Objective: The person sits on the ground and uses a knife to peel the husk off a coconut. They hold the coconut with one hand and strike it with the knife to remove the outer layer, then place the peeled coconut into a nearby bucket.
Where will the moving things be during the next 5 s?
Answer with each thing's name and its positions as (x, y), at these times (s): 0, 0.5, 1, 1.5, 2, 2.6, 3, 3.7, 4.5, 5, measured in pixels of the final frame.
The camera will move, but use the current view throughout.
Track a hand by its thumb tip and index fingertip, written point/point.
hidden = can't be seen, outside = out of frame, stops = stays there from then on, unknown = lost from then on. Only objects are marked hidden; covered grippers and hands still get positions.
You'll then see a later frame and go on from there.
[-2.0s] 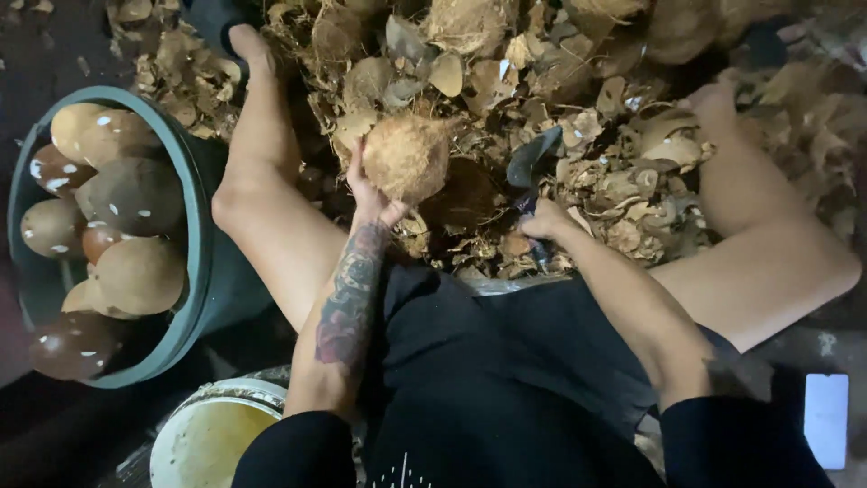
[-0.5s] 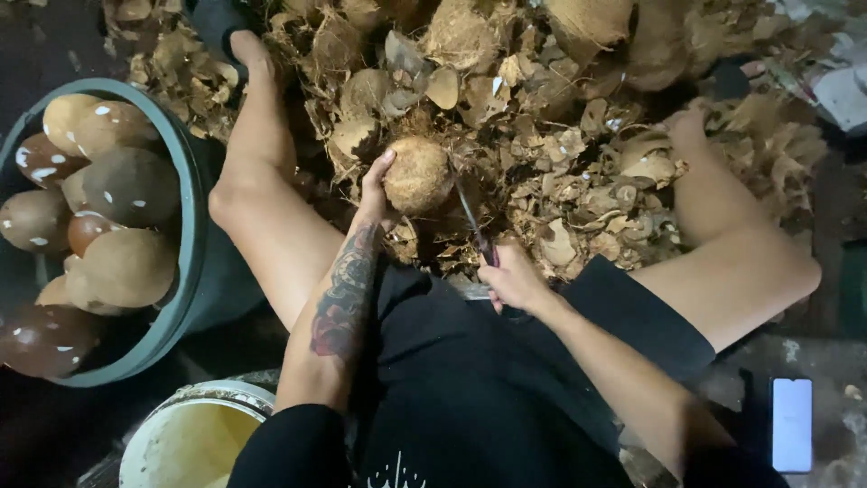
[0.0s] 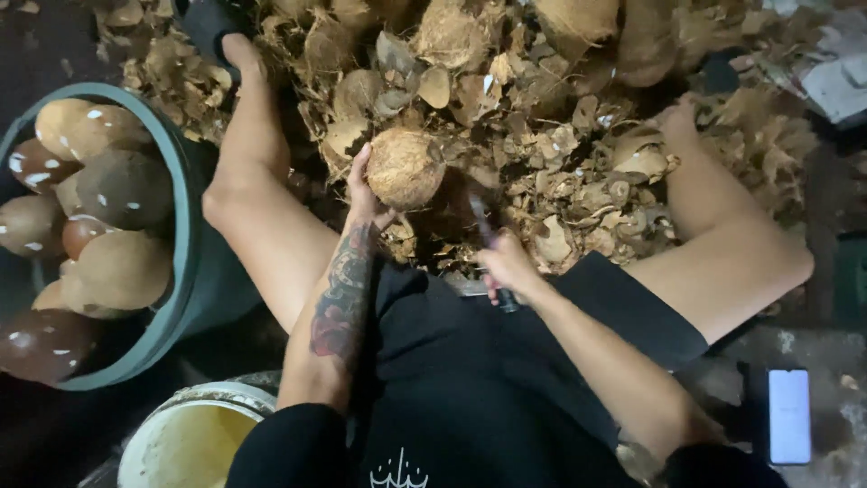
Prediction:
curved machete knife: (485, 230) (650, 355) (625, 339) (524, 171) (466, 223) (479, 193) (460, 217) (474, 226) (631, 199) (440, 211)
left hand: (368, 140)/(400, 141) (367, 148)/(394, 146) (365, 142)/(393, 136) (353, 143)/(387, 138) (384, 149)/(407, 146) (360, 146)/(398, 139) stops
right hand: (481, 263)/(481, 264) (484, 287)/(488, 280) (464, 300)/(468, 307) (493, 258)/(495, 259) (471, 281)/(471, 291) (479, 259)/(488, 266) (472, 270)/(476, 276) (479, 275)/(485, 281) (495, 274)/(500, 281) (471, 274)/(483, 275)

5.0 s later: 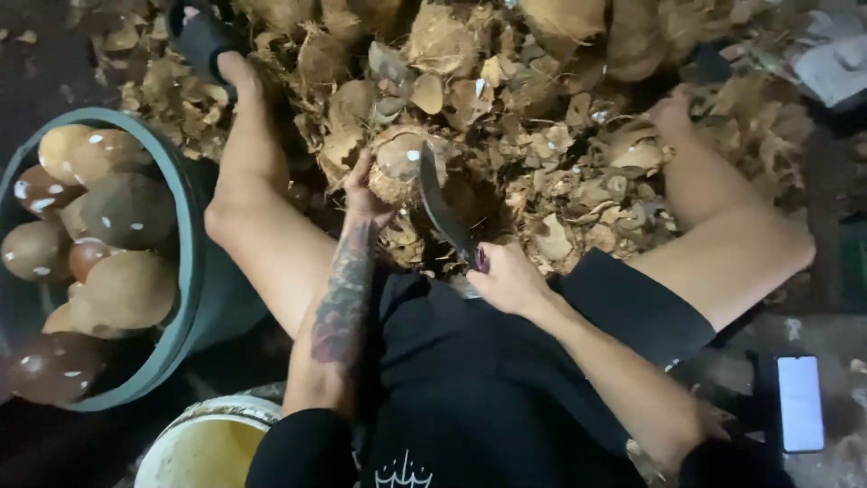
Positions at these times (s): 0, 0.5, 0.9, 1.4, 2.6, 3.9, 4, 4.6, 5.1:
curved machete knife: (443, 214) (466, 212) (656, 220) (500, 178) (486, 175) (539, 154) (655, 257) (678, 352) (446, 219)
left hand: (365, 147)/(396, 140) (369, 148)/(400, 143) (377, 151)/(404, 150) (358, 141)/(383, 135) (342, 147)/(382, 135) (363, 141)/(398, 141) (361, 141)/(396, 145) stops
right hand: (476, 276)/(488, 277) (481, 260)/(488, 270) (502, 272)/(507, 284) (494, 258)/(499, 259) (487, 245)/(504, 252) (483, 256)/(486, 264) (493, 266)/(493, 272) (496, 270)/(501, 267) (463, 287)/(472, 296)

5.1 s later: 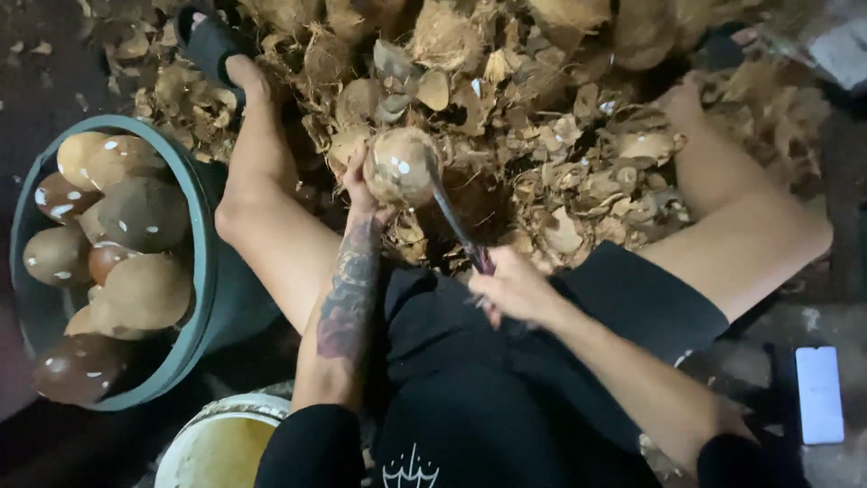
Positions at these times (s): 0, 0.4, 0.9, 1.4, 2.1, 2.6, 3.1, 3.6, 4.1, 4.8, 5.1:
round brown coconut: (402, 167) (400, 166) (402, 173) (394, 163) (399, 164) (399, 174) (413, 187) (411, 187) (415, 187) (416, 183) (401, 174)
curved machete knife: (452, 217) (462, 207) (616, 342) (460, 174) (607, 173) (495, 177) (500, 194) (478, 197) (469, 204) (486, 202) (523, 157)
left hand: (360, 142)/(395, 131) (359, 151)/(392, 139) (363, 151)/(400, 149) (350, 145)/(383, 136) (357, 147)/(382, 136) (369, 141)/(398, 137) (390, 156)/(412, 149) (391, 158)/(411, 143) (405, 144)/(422, 155) (388, 139)/(414, 150) (368, 150)/(395, 151)
right hand: (472, 284)/(482, 294) (483, 260)/(487, 263) (498, 260)/(505, 264) (435, 249)/(441, 240) (508, 252)/(520, 265) (483, 248)/(490, 259) (508, 260)/(517, 261) (498, 272)/(505, 250) (503, 272)/(509, 254) (508, 260)/(521, 252) (494, 260)/(495, 258)

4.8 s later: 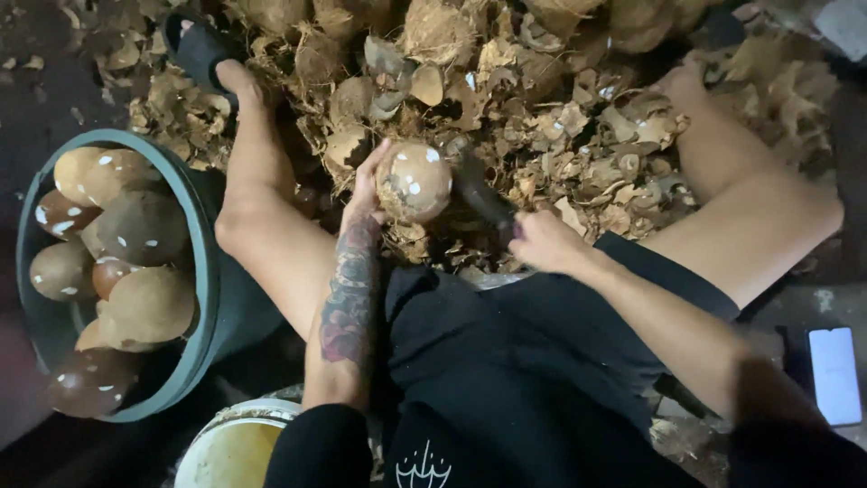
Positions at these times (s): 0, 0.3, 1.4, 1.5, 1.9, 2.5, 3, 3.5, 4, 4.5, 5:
round brown coconut: (413, 182) (397, 174) (409, 163) (405, 161) (404, 167) (408, 172) (413, 172) (404, 169) (397, 166) (402, 164) (400, 176)
curved machete knife: (485, 198) (518, 154) (453, 207) (464, 197) (470, 208) (457, 205) (611, 335) (689, 300) (588, 157) (528, 175) (495, 158)
left hand: (383, 139)/(409, 148) (363, 152)/(390, 151) (369, 144)/(402, 140) (368, 146)/(399, 138) (366, 153)/(393, 145) (377, 145)/(404, 144) (381, 148)/(402, 146) (371, 143)/(398, 141) (360, 139)/(388, 138) (362, 140)/(398, 139) (361, 151)/(388, 147)
right hand: (510, 255)/(523, 247) (493, 260)/(494, 259) (479, 265)/(492, 264) (463, 276)/(466, 272) (482, 253)/(484, 255) (485, 256)/(494, 258) (488, 258)/(484, 261) (489, 246)/(497, 257) (499, 231)/(516, 243) (486, 260)/(497, 264) (494, 246)/(498, 250)

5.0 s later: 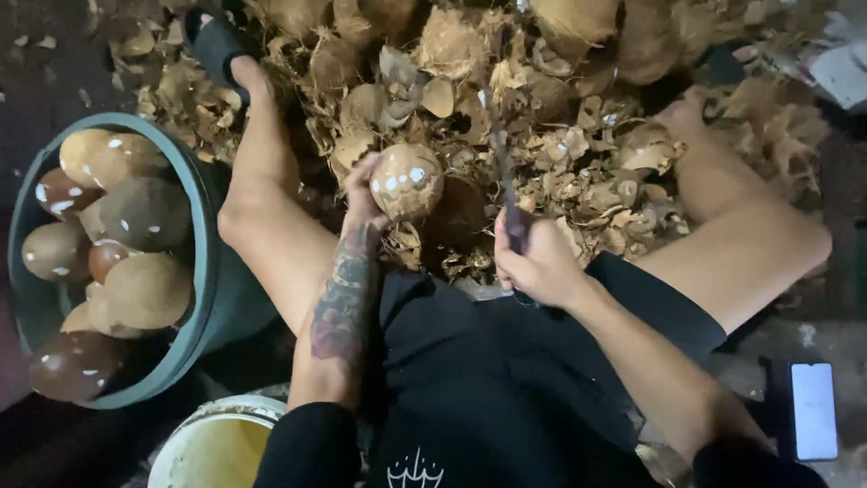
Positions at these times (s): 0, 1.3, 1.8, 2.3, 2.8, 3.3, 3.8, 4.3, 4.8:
curved machete knife: (504, 169) (666, 294) (589, 196) (479, 221) (507, 234) (452, 218) (593, 338) (646, 246) (491, 177)
right hand: (497, 255)/(501, 260) (495, 257)/(508, 276) (499, 271)/(514, 284) (465, 293)/(476, 287) (502, 267)/(510, 278) (470, 268)/(481, 268) (487, 260)/(479, 259) (497, 271)/(509, 285) (475, 254)/(486, 260)

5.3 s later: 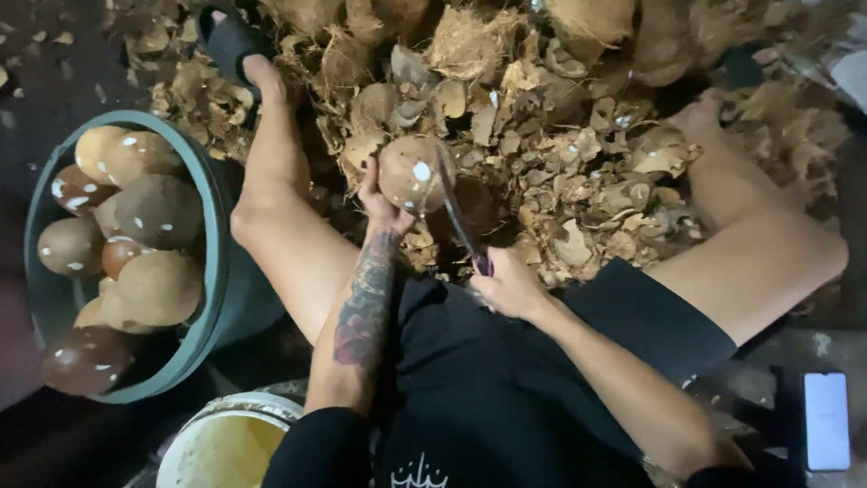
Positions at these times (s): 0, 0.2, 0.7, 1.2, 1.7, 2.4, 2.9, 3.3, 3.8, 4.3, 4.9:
round brown coconut: (415, 174) (409, 172) (404, 179) (418, 187) (419, 186) (418, 187) (420, 185) (414, 185) (409, 173) (415, 169) (396, 158)
curved machete knife: (457, 217) (491, 210) (485, 182) (477, 201) (481, 196) (466, 213) (478, 224) (457, 216) (484, 213) (549, 303) (546, 157)
left hand: (372, 155)/(406, 146) (375, 148)/(406, 145) (363, 156)/(397, 150) (395, 154)/(417, 152) (399, 158)/(420, 143) (407, 163)/(424, 147) (403, 163)/(424, 145) (395, 156)/(416, 140) (366, 150)/(404, 139) (380, 151)/(409, 147) (350, 143)/(403, 134)
right hand: (476, 279)/(488, 285) (475, 288)/(481, 295) (493, 259)/(491, 254) (494, 271)/(507, 262) (484, 269)/(495, 244) (491, 275)/(495, 269) (489, 270)/(491, 270) (483, 270)/(486, 260) (493, 258)/(488, 255) (478, 261)/(488, 269) (498, 260)/(509, 264)

